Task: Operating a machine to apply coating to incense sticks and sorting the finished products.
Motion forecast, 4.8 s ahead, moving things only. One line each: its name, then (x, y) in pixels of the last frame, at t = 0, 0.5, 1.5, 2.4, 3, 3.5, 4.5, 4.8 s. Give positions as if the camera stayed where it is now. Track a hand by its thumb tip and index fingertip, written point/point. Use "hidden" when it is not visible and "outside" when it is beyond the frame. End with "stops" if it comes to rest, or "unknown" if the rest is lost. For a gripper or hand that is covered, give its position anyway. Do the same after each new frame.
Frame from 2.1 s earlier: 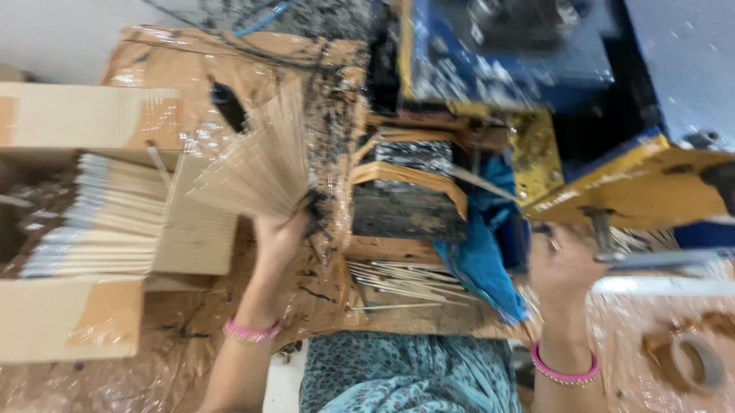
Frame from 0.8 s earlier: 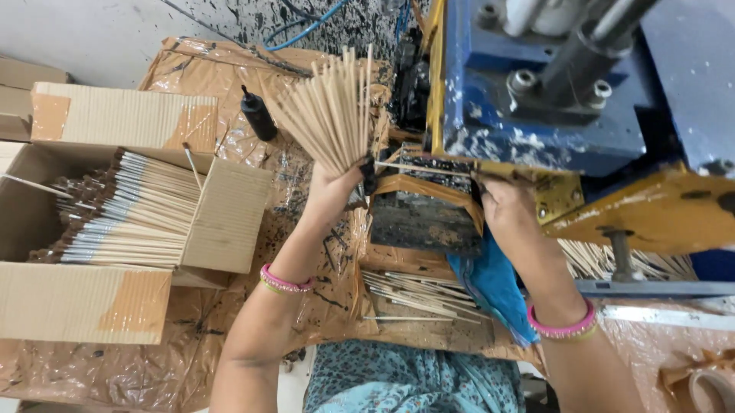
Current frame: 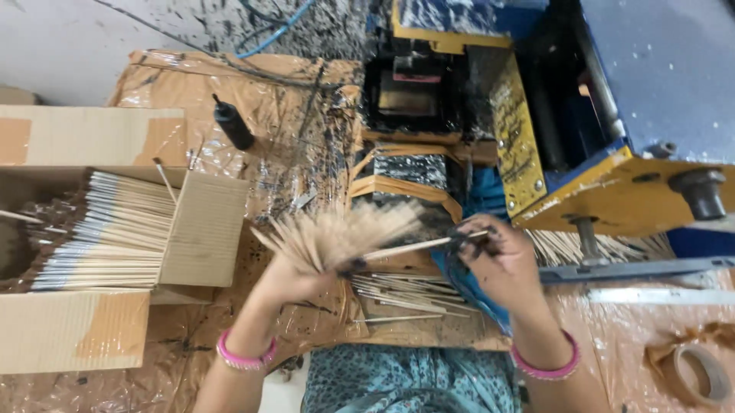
fanned bundle of wooden-handled brushes: (325, 241) (303, 120) (315, 221) (290, 127) (338, 239) (310, 111) (352, 253) (278, 112)
thin wooden-handled brush: (413, 247) (401, 167) hidden hidden hidden hidden hidden hidden
thin wooden-handled brush: hidden hidden (411, 250) (398, 163) hidden hidden hidden hidden
thin wooden-handled brush: hidden hidden hidden hidden (421, 253) (403, 161) hidden hidden
thin wooden-handled brush: hidden hidden hidden hidden hidden hidden (419, 265) (380, 164)
left hand: (334, 269)/(350, 241) (338, 172)/(338, 153) (332, 253)/(342, 225) (334, 178)/(322, 147) (344, 280)/(355, 246) (342, 165)/(346, 144) (350, 283)/(361, 271) (311, 166)/(312, 140)
right hand: (462, 244)/(462, 229) (469, 202)/(458, 179) (468, 258)/(466, 244) (467, 183)/(452, 169) (467, 252)/(467, 234) (470, 192)/(453, 165) (462, 271)/(456, 251) (440, 188)/(427, 174)

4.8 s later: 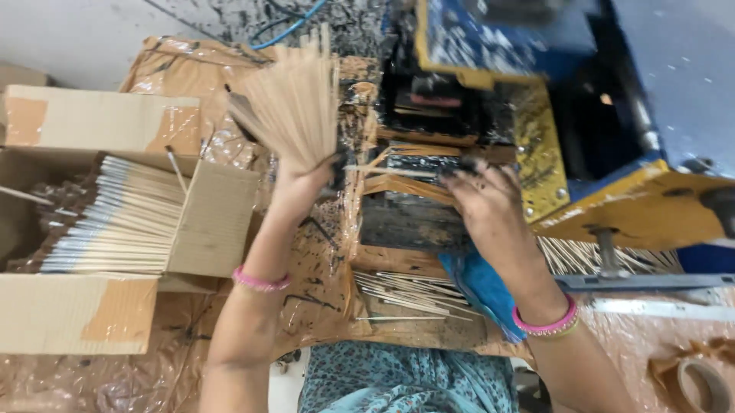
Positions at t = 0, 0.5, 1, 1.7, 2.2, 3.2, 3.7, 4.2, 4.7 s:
fanned bundle of wooden-handled brushes: (296, 115) (319, 117) (285, 215) (330, 112) (307, 132) (318, 114) (307, 146) (298, 264) (307, 112)
thin wooden-handled brush: (396, 171) (413, 170) hidden hidden hidden hidden hidden hidden hidden
thin wooden-handled brush: hidden hidden hidden hidden hidden hidden hidden (379, 244) (403, 169)
left hand: (327, 170)/(329, 144) (350, 172)/(350, 148) (314, 250)/(322, 241) (354, 167)/(354, 139) (340, 180)/(340, 157) (344, 169)/(346, 147) (336, 188)/(341, 176) (325, 274)/(327, 268) (341, 163)/(345, 142)
right hand: (457, 198)/(445, 183) (474, 192)/(474, 183) (575, 275)/(598, 255) (477, 204)/(463, 178) (501, 219)/(495, 206) (468, 193)/(455, 172) (474, 191)/(466, 174) (486, 269)/(493, 237) (469, 195)/(449, 177)

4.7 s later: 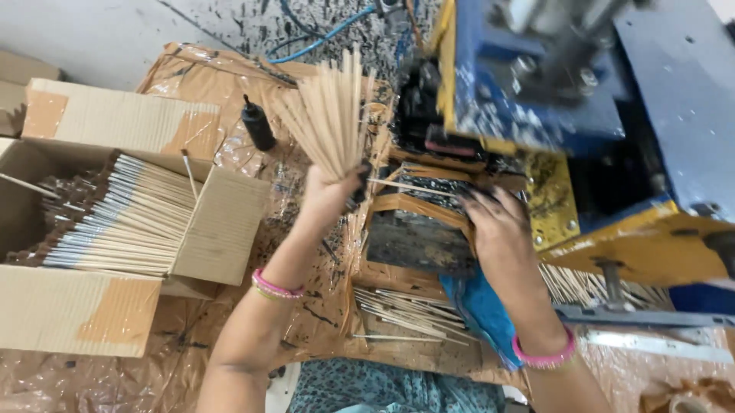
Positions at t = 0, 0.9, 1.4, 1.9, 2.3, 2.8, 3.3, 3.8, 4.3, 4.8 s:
fanned bundle of wooden-handled brushes: (328, 126) (260, 221) (315, 132) (341, 127) (252, 200) (306, 179) (334, 137) (270, 191) (322, 184) (337, 132)
thin wooden-handled brush: hidden (334, 214) (409, 194) (418, 188) hidden hidden hidden hidden hidden hidden
thin wooden-handled brush: hidden hidden hidden hidden hidden (410, 234) (402, 190) hidden hidden hidden
thin wooden-handled brush: hidden hidden hidden hidden hidden hidden hidden hidden (421, 243) (411, 186)
left hand: (355, 178)/(361, 158) (308, 249)/(312, 239) (343, 184)/(344, 172) (364, 182)/(371, 171) (293, 232)/(294, 216) (324, 232)/(337, 207) (362, 187)/(364, 167) (302, 231)/(306, 207) (340, 233)/(352, 215) (363, 183)/(369, 166)
right hand: (478, 218)/(461, 200) (552, 298)/(564, 295) (467, 230)/(457, 211) (477, 220)/(471, 205) (588, 306)/(597, 301) (474, 251)/(473, 236) (477, 230)/(473, 211) (573, 291)/(579, 283) (486, 265)/(482, 250) (485, 228)/(477, 204)

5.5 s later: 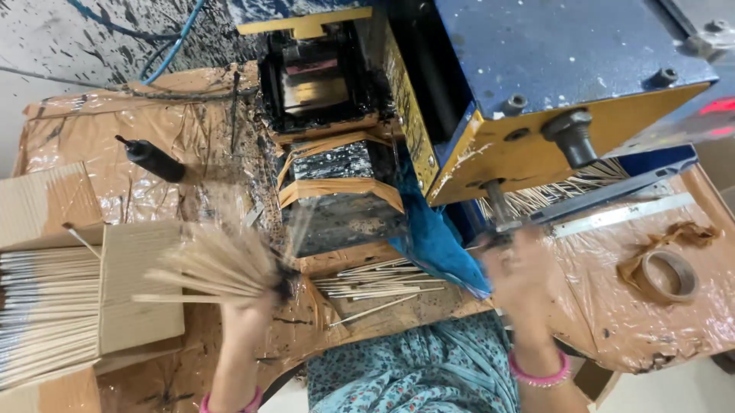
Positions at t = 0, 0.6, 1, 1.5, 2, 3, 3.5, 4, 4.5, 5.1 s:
fanned bundle of wooden-handled brushes: (218, 267) (211, 145) (215, 146) (183, 283) (203, 146) (185, 274) (203, 176) (215, 138) (163, 282) (185, 171)
thin wooden-handled brush: (299, 235) (322, 178) (322, 174) hidden hidden hidden hidden hidden hidden hidden
thin wooden-handled brush: hidden hidden hidden (260, 239) (323, 177) hidden hidden hidden hidden hidden
thin wooden-handled brush: hidden hidden hidden hidden hidden (264, 240) (324, 197) (296, 177) hidden hidden
left hand: (273, 282)/(274, 266) (263, 194)/(262, 179) (271, 191)/(266, 169) (250, 280)/(256, 269) (262, 193)/(261, 176) (248, 283)/(250, 273) (250, 216)/(241, 190) (267, 184)/(266, 173) (229, 283)/(209, 264) (252, 208)/(251, 194)
right hand: (485, 248)/(490, 236) (386, 189)/(364, 172) (387, 183)/(383, 164) (479, 233)/(489, 204) (380, 184)/(364, 171) (510, 221)/(515, 202) (392, 211)/(384, 198) (394, 184)/(389, 177) (517, 226)/(518, 211) (372, 190)/(352, 188)

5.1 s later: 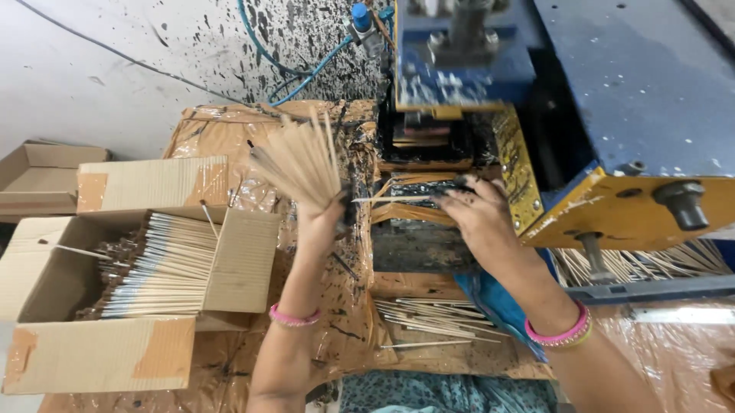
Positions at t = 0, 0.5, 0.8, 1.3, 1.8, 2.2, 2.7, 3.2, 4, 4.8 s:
fanned bundle of wooden-handled brushes: (303, 164) (320, 172) (303, 279) (352, 276) (341, 152) (312, 167) (379, 282) (321, 146) (269, 230) (334, 146)
thin wooden-handled brush: hidden hidden hidden (424, 279) (422, 192) (414, 193) hidden hidden hidden hidden
thin wooden-handled brush: hidden hidden hidden hidden hidden hidden (445, 286) (413, 189) hidden hidden
left hand: (345, 206)/(348, 194) (356, 208)/(356, 196) (328, 297)/(319, 278) (367, 296)/(377, 294) (372, 194)/(373, 187) (349, 209)/(350, 206) (370, 292)/(375, 292) (356, 191)/(357, 175) (319, 246)/(323, 246) (364, 185)/(362, 177)
right hand: (456, 211)/(439, 204) (471, 214)/(467, 203) (563, 260)/(563, 248) (469, 279)/(464, 264) (485, 219)/(473, 202) (486, 210)/(476, 196) (500, 302)/(498, 261) (467, 209)/(457, 191) (606, 272)/(614, 254) (476, 208)/(463, 186)

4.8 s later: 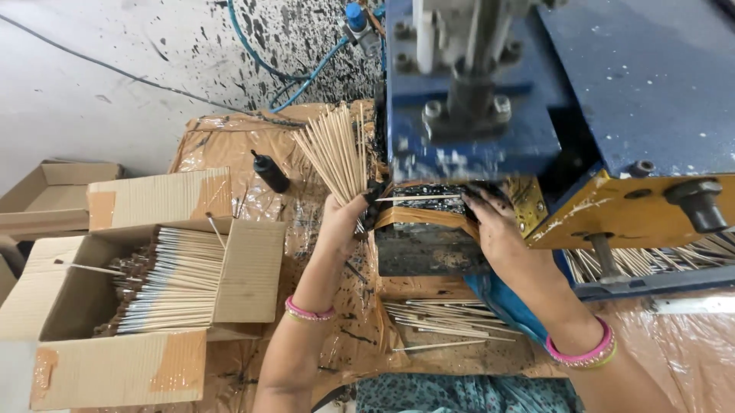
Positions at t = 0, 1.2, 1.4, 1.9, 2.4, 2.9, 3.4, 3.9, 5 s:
fanned bundle of wooden-handled brushes: (336, 158) (333, 199) (333, 163) (344, 161) (319, 299) (330, 165) (351, 155) (366, 261) (331, 165)
thin wooden-handled brush: hidden (424, 243) (417, 205) (428, 197) hidden hidden hidden hidden hidden
thin wooden-handled brush: hidden hidden hidden hidden (373, 284) (415, 209) (431, 198) hidden hidden
thin wooden-handled brush: hidden hidden hidden hidden hidden hidden hidden (421, 253) (418, 198)
left hand: (368, 197)/(366, 189) (364, 235)/(368, 230) (362, 203)/(363, 196) (375, 194)/(379, 199) (346, 314)/(347, 310) (357, 210)/(365, 204) (380, 193)/(381, 192) (369, 295)/(376, 274) (364, 199)/(367, 201)
right hand: (484, 218)/(469, 195) (486, 260)/(472, 240) (483, 218)/(463, 201) (487, 212)/(482, 206) (533, 303)/(538, 272) (479, 221)/(466, 210) (491, 212)/(485, 193) (607, 316)/(598, 281) (477, 209)/(468, 199)

